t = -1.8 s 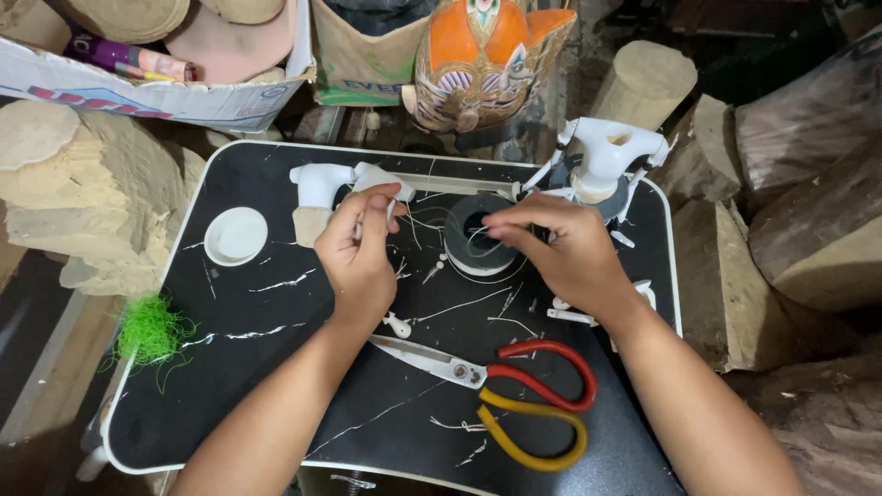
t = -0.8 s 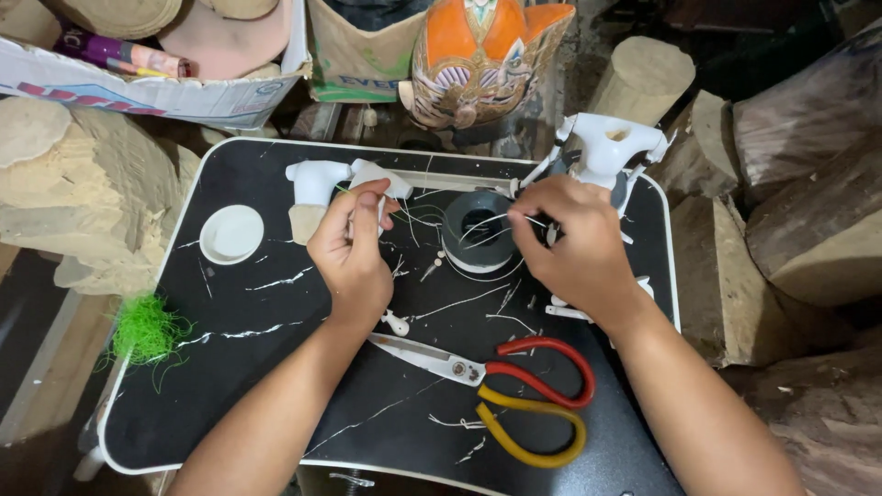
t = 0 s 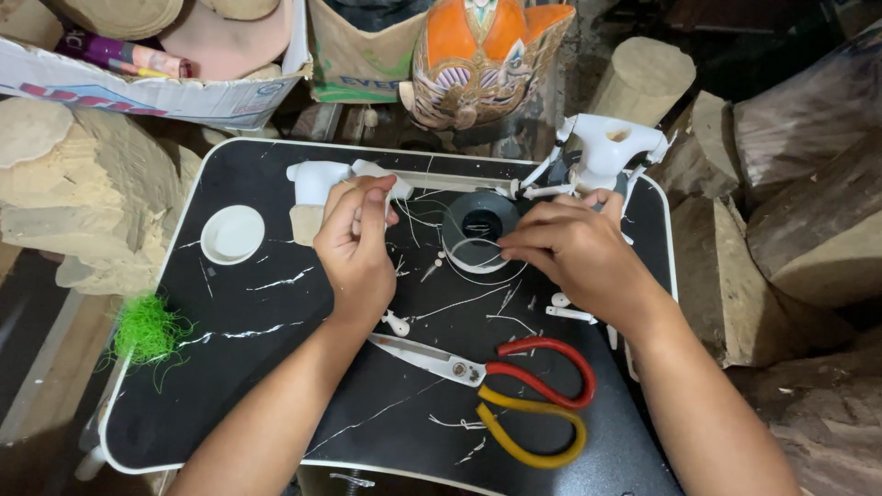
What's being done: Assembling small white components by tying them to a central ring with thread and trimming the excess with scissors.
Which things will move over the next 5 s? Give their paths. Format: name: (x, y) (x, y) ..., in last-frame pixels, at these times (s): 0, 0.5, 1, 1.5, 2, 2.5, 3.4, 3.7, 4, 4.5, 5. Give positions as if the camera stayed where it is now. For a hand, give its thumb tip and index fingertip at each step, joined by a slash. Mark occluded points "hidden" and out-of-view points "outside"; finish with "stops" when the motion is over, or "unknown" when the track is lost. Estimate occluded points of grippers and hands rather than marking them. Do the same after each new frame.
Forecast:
white thread: (473, 242) (469, 236) (480, 220) (478, 204) (472, 235) (473, 232) (466, 217) (479, 212) (486, 231) (472, 233) (466, 216)
small white jointed puppet arm: (384, 207) (366, 205) (363, 204) (364, 205) (366, 204) (376, 201) (399, 225) (413, 222) (435, 225) (430, 229) (408, 208)
left hand: (374, 189)/(391, 179) (346, 188)/(366, 173) (342, 189)/(362, 174) (343, 189)/(362, 172) (345, 187)/(363, 171) (358, 187)/(377, 173) (340, 191)/(363, 183) (328, 194)/(350, 182) (347, 191)/(368, 183) (347, 191)/(370, 183) (343, 203)/(370, 196)
right hand: (501, 251)/(501, 248) (506, 255)/(506, 253) (513, 227)/(508, 224) (566, 187)/(557, 191) (510, 253)/(505, 250) (512, 240)/(504, 232) (507, 223)/(499, 217) (527, 215)/(521, 212) (544, 237)/(545, 245) (516, 229)/(504, 230) (499, 239)/(493, 227)

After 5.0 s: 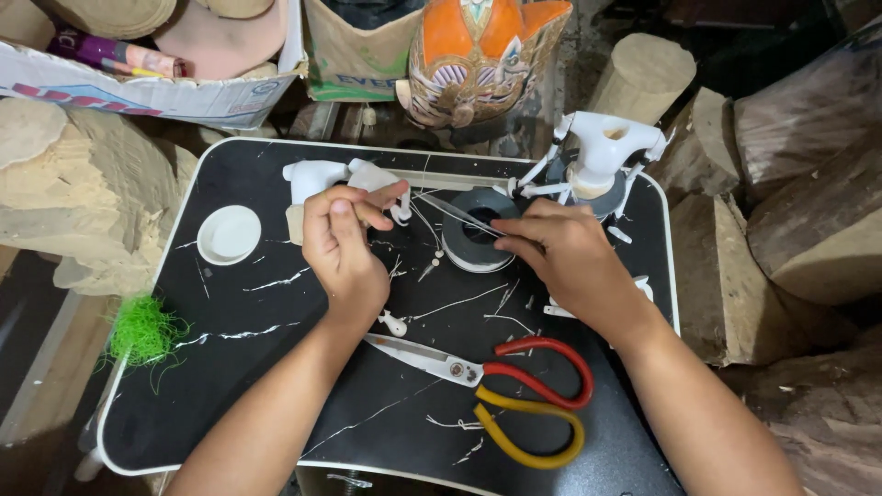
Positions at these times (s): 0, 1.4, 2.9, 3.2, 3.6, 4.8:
white thread: (462, 215) (464, 221) (483, 196) (475, 196) (470, 200) (447, 193)
small white jointed puppet arm: (402, 207) (424, 231) (451, 254) (448, 248) (446, 245) (437, 240)
left hand: (336, 202)/(364, 195) (399, 217)/(395, 212) (444, 222)/(432, 231) (438, 215)/(428, 223) (432, 211)/(427, 222) (415, 200)/(415, 215)
right hand: (495, 238)/(489, 225) (501, 217)/(488, 223) (534, 203)/(514, 216) (507, 236)/(504, 225) (506, 243)/(501, 235) (489, 239)/(472, 209)

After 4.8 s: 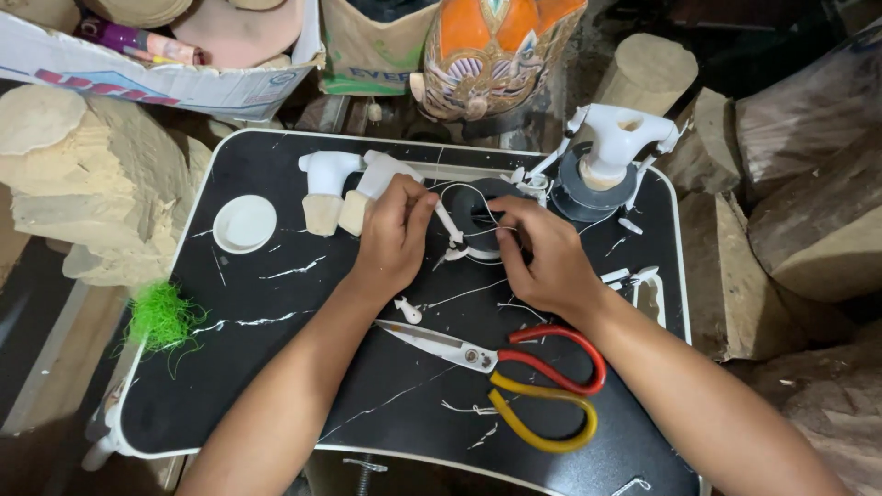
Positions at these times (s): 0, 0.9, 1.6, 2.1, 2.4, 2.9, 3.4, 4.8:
white thread: (463, 185) (476, 186) (477, 186) (480, 182) (481, 183) (468, 215) (463, 220) (484, 203)
left hand: (431, 192)/(430, 206) (439, 192)/(437, 205) (440, 191)/(438, 203) (447, 190)/(444, 202) (444, 188)/(443, 203) (432, 186)/(437, 203) (422, 180)/(427, 202) (449, 199)/(432, 204)
right hand: (504, 230)/(488, 200) (492, 234)/(495, 218) (502, 230)/(480, 223) (498, 227)/(481, 222) (503, 226)/(482, 222) (493, 226)/(480, 213) (491, 228)/(479, 216) (518, 210)/(520, 216)

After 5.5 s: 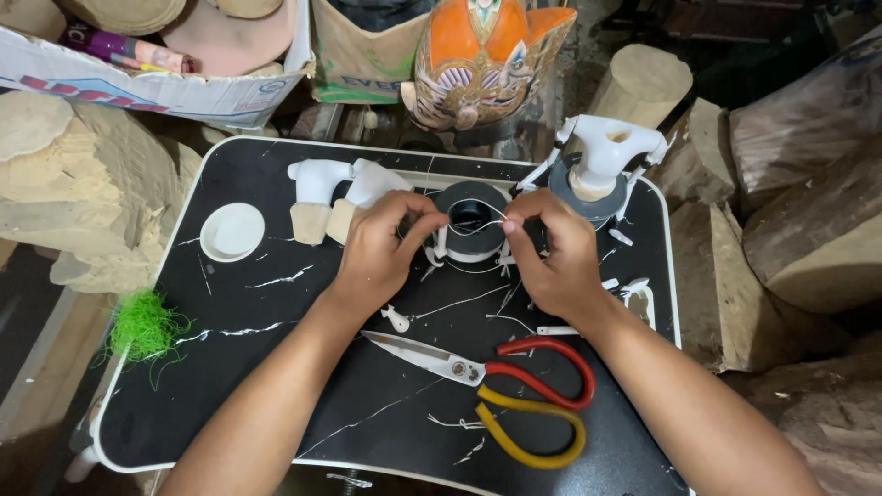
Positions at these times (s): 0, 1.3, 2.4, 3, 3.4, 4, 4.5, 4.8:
white thread: (475, 212) (471, 213) (473, 235) (467, 245) (468, 258) (470, 253) (480, 283) (481, 285)
small white jointed puppet arm: (440, 244) (452, 244) (453, 250) (456, 259) (458, 266) (467, 263) (472, 267) (475, 262)
left hand: (445, 215)/(438, 216) (412, 200)/(410, 207) (423, 201)/(421, 210) (446, 224)/(440, 225) (455, 238)/(449, 235) (448, 236)/(448, 220) (456, 245)/(456, 230) (459, 237)/(453, 221)
right hand: (509, 217)/(508, 225) (498, 215)/(495, 213) (457, 248)/(461, 223) (473, 241)/(468, 222) (456, 262)/(458, 236) (470, 239)/(465, 220) (461, 250)/(460, 239) (472, 236)/(471, 230)

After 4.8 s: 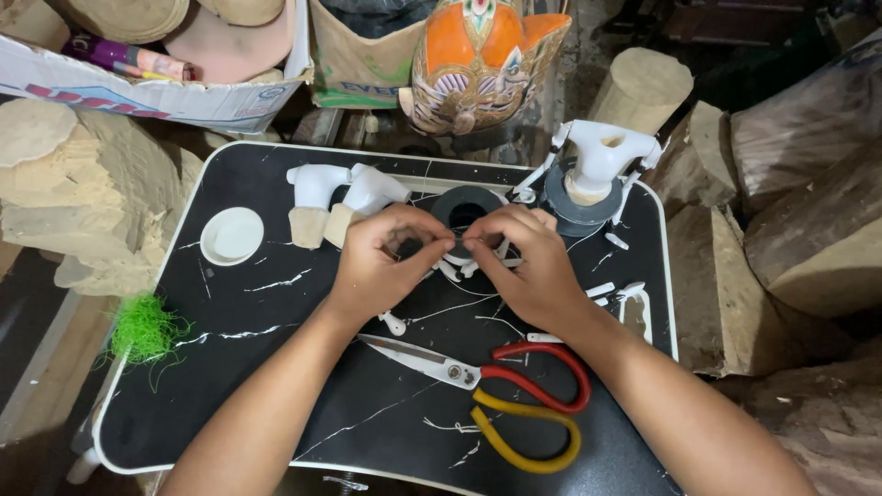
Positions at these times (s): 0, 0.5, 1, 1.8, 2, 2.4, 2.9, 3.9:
small white jointed puppet arm: (470, 266) (475, 263) (479, 264) (477, 270) (480, 267) (482, 266) (494, 260) (478, 270)
left hand: (454, 242)/(448, 226) (445, 224)/(395, 179) (425, 222)/(378, 175) (445, 237)/(402, 188) (438, 228)/(388, 189) (431, 217)/(378, 191) (449, 240)/(407, 207) (453, 243)/(426, 213)
right hand: (468, 241)/(466, 234) (490, 222)/(490, 221) (494, 224)/(493, 223) (463, 240)/(461, 241) (474, 230)/(470, 232) (486, 226)/(487, 230) (463, 245)/(459, 232) (471, 239)/(467, 241)

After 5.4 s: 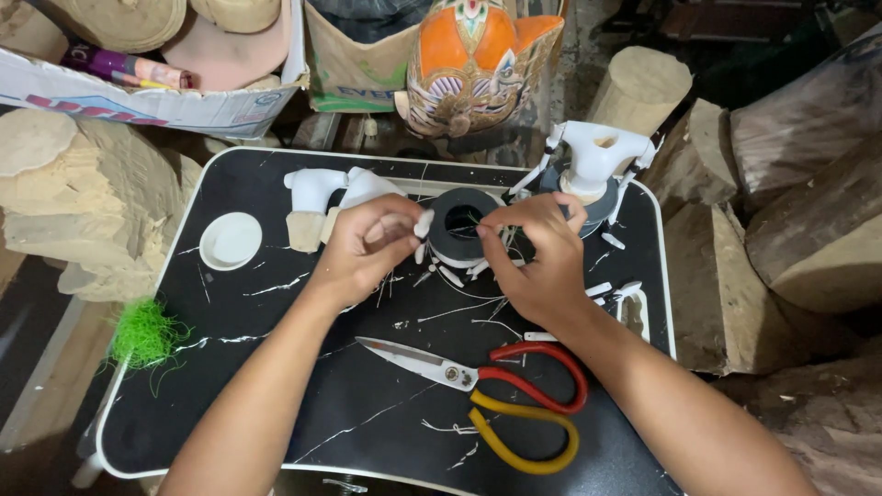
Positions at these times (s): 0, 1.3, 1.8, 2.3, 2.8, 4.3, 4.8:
short white limb piece: (423, 223) (441, 224) (438, 220) (454, 231) (454, 232) (457, 233) (457, 239)
thin green line: (471, 223) (536, 220) (511, 238) (472, 235) (471, 236) hidden hidden
left hand: (422, 243)/(429, 216) (428, 226)/(445, 211) (432, 229)/(440, 207) (448, 240)/(459, 215) (449, 241)/(461, 216) (456, 240)/(449, 209) (458, 247)/(454, 217)
right hand: (483, 223)/(482, 223) (511, 209)/(510, 208) (480, 227)/(485, 232) (479, 231)/(482, 239) (478, 232)/(481, 239) (475, 229)/(474, 230) (464, 242)/(465, 227)

